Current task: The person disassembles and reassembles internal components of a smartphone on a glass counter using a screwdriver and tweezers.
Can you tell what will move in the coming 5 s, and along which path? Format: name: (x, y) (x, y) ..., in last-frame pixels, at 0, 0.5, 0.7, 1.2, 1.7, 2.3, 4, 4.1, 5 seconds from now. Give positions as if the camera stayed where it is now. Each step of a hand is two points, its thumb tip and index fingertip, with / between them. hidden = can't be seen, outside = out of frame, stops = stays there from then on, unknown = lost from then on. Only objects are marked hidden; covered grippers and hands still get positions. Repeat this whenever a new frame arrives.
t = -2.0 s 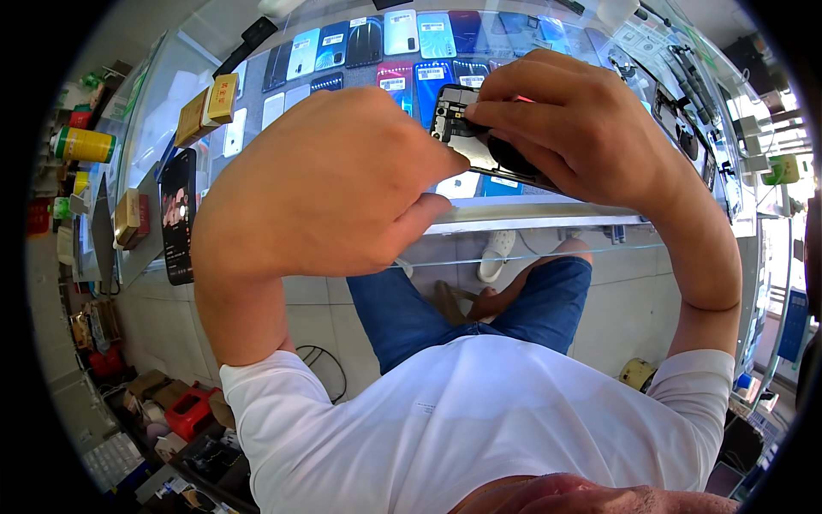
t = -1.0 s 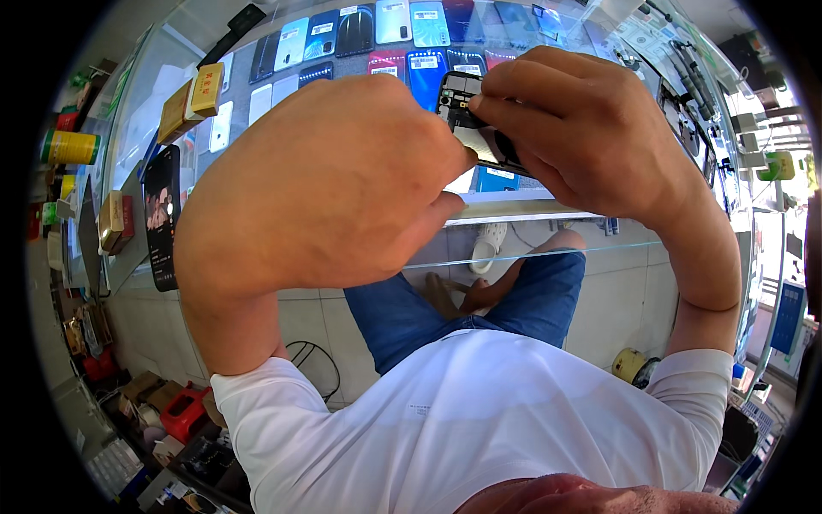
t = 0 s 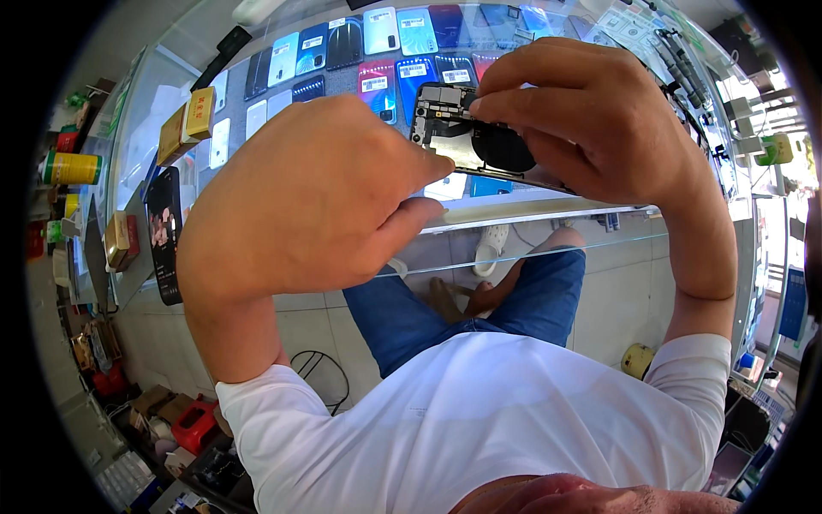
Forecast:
right hand: (540, 116)/(496, 103) (527, 129)/(488, 112) (533, 134)/(490, 113) (535, 145)/(494, 117) (532, 138)/(488, 115) (533, 143)/(488, 118) (554, 155)/(507, 118) (554, 155)/(507, 118) (548, 151)/(505, 119)

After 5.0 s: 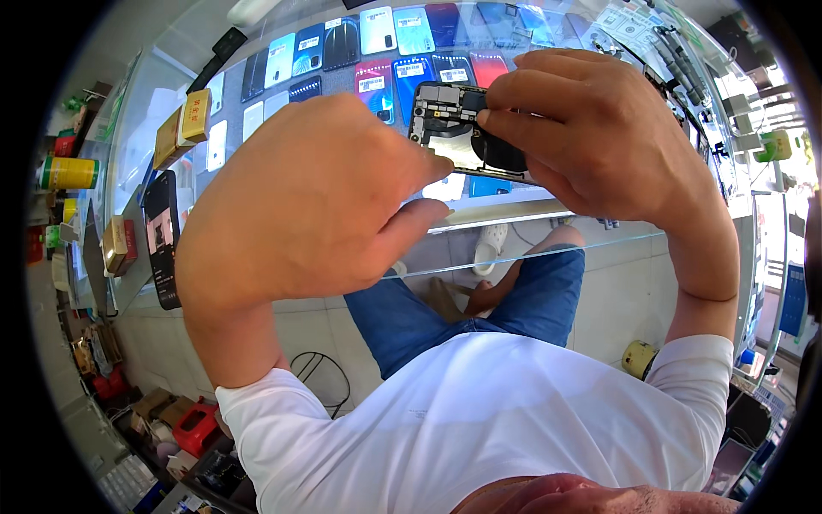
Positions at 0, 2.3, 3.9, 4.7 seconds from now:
left hand: (421, 214)/(434, 174) (605, 153)/(602, 140) (570, 141)/(567, 127) (662, 280)/(676, 273)
right hand: (549, 150)/(506, 118) (632, 443)/(634, 437) (599, 428)/(602, 421) (672, 472)/(675, 468)

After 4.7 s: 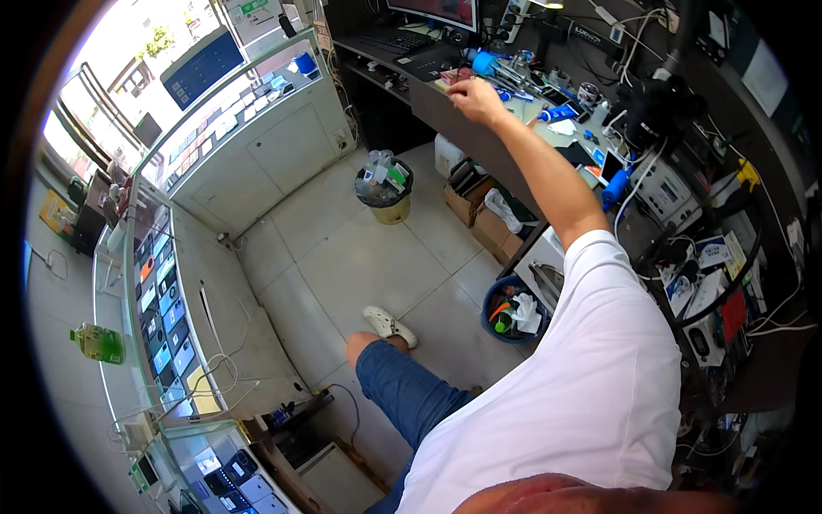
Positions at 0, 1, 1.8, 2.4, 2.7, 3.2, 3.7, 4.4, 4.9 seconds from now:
blue-gray rubber air blower: hidden hidden (360, 355) (356, 437) (362, 489) outside outside outside outside
white cleaning cloth: (563, 126) (563, 126) (563, 126) (536, 102) (522, 91) outside outside outside outside
left hand: (273, 501)/(259, 499) (267, 394)/(243, 381) (372, 361)/(343, 338) (374, 434)/(354, 430) (382, 489)/(358, 482) outside outside outside outside
right hand: (453, 97)/(447, 93) (469, 38)/(472, 40) (370, 343)/(353, 332) (547, 116)/(546, 115) (509, 104)/(512, 106) outside outside outside outside

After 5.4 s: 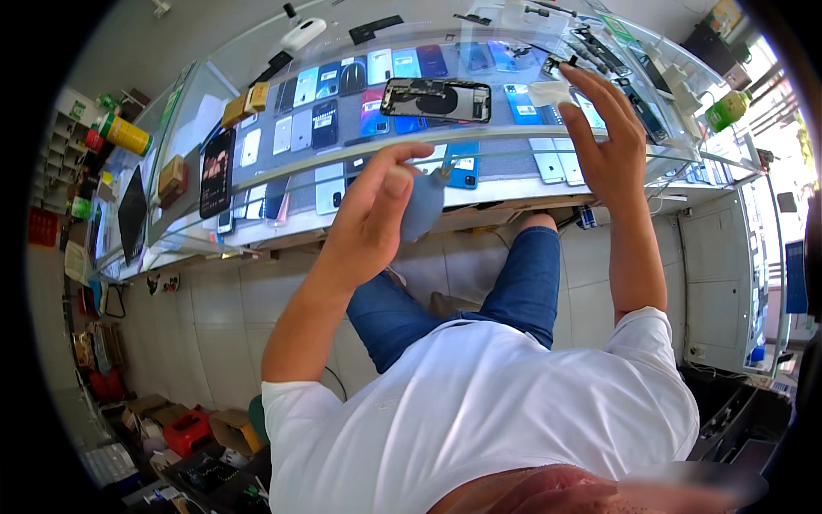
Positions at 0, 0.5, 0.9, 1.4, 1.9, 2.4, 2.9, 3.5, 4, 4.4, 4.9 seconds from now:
blue-gray rubber air blower: (419, 203) (427, 209) (493, 94) (384, 39) (389, 51) (380, 55) (387, 50) (384, 43) (391, 42) (380, 55) (388, 48)
left hand: (394, 159)/(430, 155) (370, 145)/(446, 147) (430, 169)/(464, 158) (489, 155)/(479, 114) (492, 153)/(479, 113) unknown
right hand: (558, 109)/(559, 65) (458, 217)/(404, 193) (472, 119)/(460, 69) (363, 11)/(367, 29) (365, 22)/(376, 41) (355, 22)/(367, 42) (364, 20)/(370, 42) (360, 14)/(365, 33) (363, 16)/(372, 34) (359, 29)/(378, 36) (357, 22)/(370, 29)

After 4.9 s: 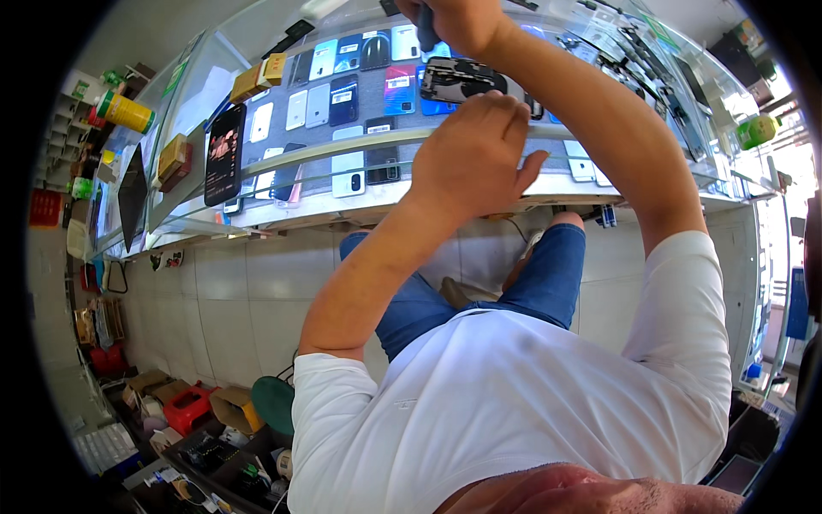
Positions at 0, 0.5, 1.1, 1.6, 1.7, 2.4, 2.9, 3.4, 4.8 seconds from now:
blue-gray rubber air blower: (426, 26) (454, 143) (423, 200) (487, 227) (471, 246) (413, 317) (418, 310) (417, 309) (505, 158)
white cleaning cloth: hidden (647, 116) (601, 100) (583, 235) (569, 249) (468, 332) (473, 320) (488, 322) (438, 57)
left hand: (534, 151)/(526, 109) (478, 194)/(411, 94) (465, 215)/(451, 181) (521, 260)/(529, 199) (509, 274)/(515, 214) (439, 329)/(441, 301) (439, 328)/(442, 300) (427, 338)/(442, 298) (482, 175)/(482, 111)
right hand: outside/(406, 2) (442, 153)/(432, 129) (595, 79)/(595, 62) (567, 155)/(541, 162) (565, 163)/(530, 179) (501, 280)/(494, 191) (497, 305)/(490, 201) (481, 277)/(457, 276) (469, 60)/(456, 53)

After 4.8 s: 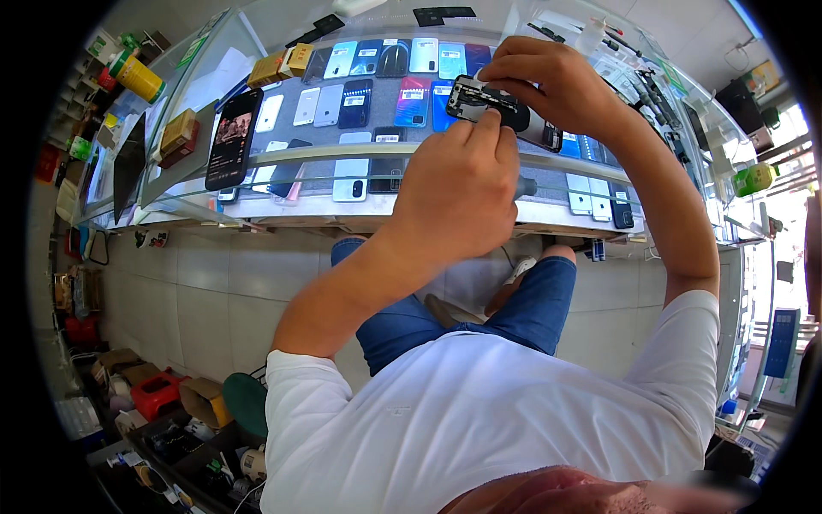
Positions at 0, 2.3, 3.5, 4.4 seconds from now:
opened smartphone chassis: (505, 112) (506, 119) (472, 97) (472, 97)
blue-gray rubber air blower: (521, 186) hidden (463, 185) (590, 165)
white cleaning cloth: (480, 77) (466, 80) (678, 175) hidden
left hand: (496, 199)/(507, 137) (498, 184)/(493, 159) (481, 189)/(484, 161) (585, 196)/(589, 78)
right hand: (502, 85)/(491, 76) (498, 97)/(475, 81) (684, 179)/(685, 173) (585, 192)/(578, 124)

